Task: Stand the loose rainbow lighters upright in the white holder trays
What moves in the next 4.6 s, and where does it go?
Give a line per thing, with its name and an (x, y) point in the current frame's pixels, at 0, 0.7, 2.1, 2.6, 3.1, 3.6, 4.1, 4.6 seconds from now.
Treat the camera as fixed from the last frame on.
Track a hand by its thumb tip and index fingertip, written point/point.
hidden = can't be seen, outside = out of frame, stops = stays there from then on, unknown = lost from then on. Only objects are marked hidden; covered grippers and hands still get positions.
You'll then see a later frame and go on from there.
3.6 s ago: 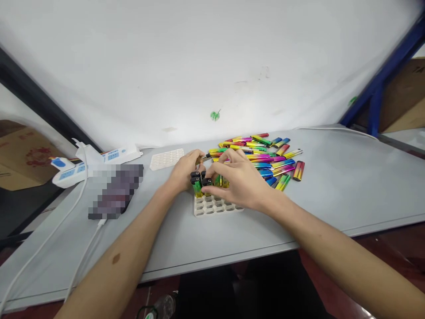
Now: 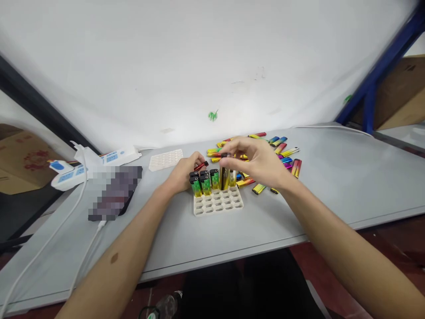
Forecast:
silver and gold lighter: (223, 174) (214, 183) stops
red and gold lighter: (201, 166) (202, 166) (246, 145) (248, 146) (250, 147) (231, 170) (224, 180) (223, 181)
blue and gold lighter: hidden hidden hidden (208, 175) (203, 170) (202, 163) (206, 160) (216, 149)
left hand: (204, 172)/(205, 166) (209, 173)/(209, 166) (199, 172)/(203, 174) (208, 172)/(204, 173) (201, 168)/(206, 163) (203, 162)/(206, 157) (206, 159)/(208, 153) (207, 156)/(210, 151)
right hand: (221, 162)/(221, 157) (212, 170)/(216, 169) (248, 126)/(247, 141) unknown

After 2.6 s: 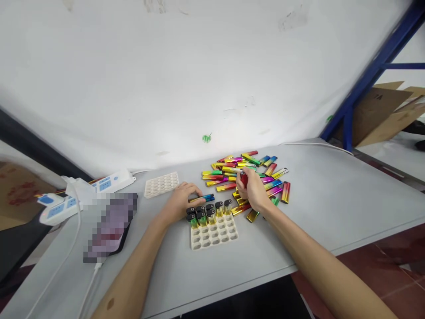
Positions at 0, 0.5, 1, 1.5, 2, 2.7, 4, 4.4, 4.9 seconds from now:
red and gold lighter: (243, 178) (245, 178) (228, 209) (221, 213) stops
blue and gold lighter: (205, 198) (200, 193) (198, 187) (201, 185) (210, 178) (255, 177) (258, 179) (245, 197) (231, 211)
left hand: (205, 199)/(201, 199) (198, 195)/(202, 188) (199, 190)/(203, 183) (203, 188)/(204, 181) (204, 188)/(206, 180) (201, 193)/(205, 192) stops

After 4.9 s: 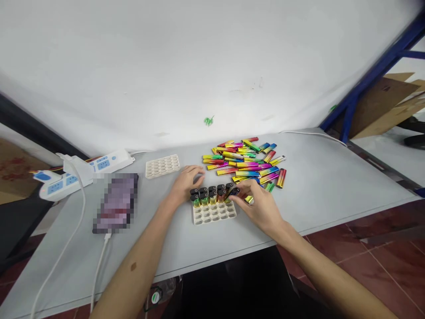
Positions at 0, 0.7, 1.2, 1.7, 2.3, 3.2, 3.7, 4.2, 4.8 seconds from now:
blue and gold lighter: hidden (254, 182) (256, 184) (263, 167) (262, 177) (263, 178) (263, 178) (258, 178) (214, 214)
right hand: (231, 197)/(236, 189) (251, 181)/(247, 176) (257, 186)/(254, 182) (262, 165)/(258, 168) (267, 163)/(257, 181) (262, 166)/(260, 184) (262, 166)/(259, 185) (266, 169)/(248, 176) (213, 221)/(212, 210)

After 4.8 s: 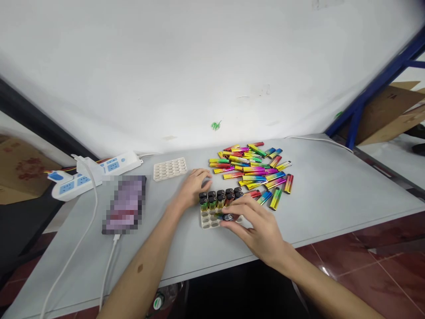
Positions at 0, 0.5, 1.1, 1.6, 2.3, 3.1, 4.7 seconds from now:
blue and gold lighter: (226, 217) (210, 213) (208, 213) (204, 211) stops
blue and gold lighter: (264, 198) (264, 198) (264, 198) (264, 198) (264, 198) (261, 199) (259, 167)
right hand: (224, 225)/(223, 214) (206, 220)/(206, 212) (202, 218)/(208, 213) (206, 215)/(205, 209) (209, 221)/(205, 207) (254, 207)/(264, 190) (258, 162)/(252, 169)

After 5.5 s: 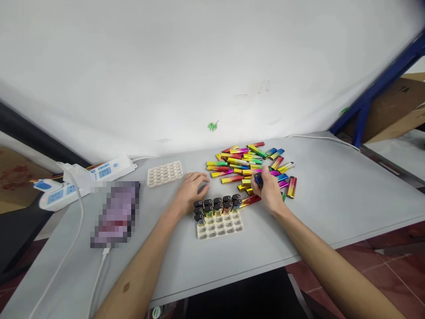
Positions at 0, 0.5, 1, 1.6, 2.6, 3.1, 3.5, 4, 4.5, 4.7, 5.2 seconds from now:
blue and gold lighter: (258, 180) (258, 181) (260, 180) (256, 180) (209, 217) stops
green and gold lighter: (276, 209) (276, 209) (276, 209) (276, 209) (276, 209) (275, 207) (263, 176) (262, 178) (264, 178) (263, 176) (257, 193)
right hand: (263, 166)/(262, 190) (257, 168)/(261, 190) (260, 169)/(261, 190) (253, 180)/(255, 187) (235, 217)/(235, 211) (278, 210)/(279, 206) (261, 181)/(265, 185) (262, 163)/(262, 185) (263, 164)/(263, 184) (268, 161)/(258, 181) (259, 190)/(259, 188)

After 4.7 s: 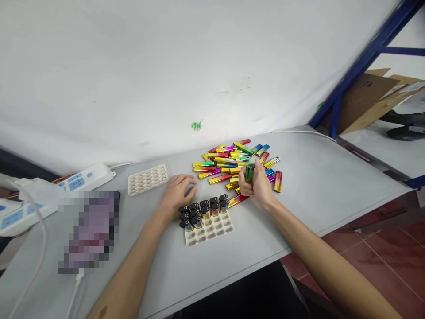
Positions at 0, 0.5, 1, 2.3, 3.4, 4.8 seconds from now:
green and gold lighter: (249, 175) (244, 193) (208, 222) stops
red and gold lighter: (237, 200) (237, 200) (237, 200) (250, 174) (249, 173) (246, 189)
right hand: (253, 158)/(245, 180) (245, 189)/(245, 187) (213, 227)/(212, 223) (249, 177)/(253, 177) (248, 159)/(249, 183) (247, 193)/(248, 187)

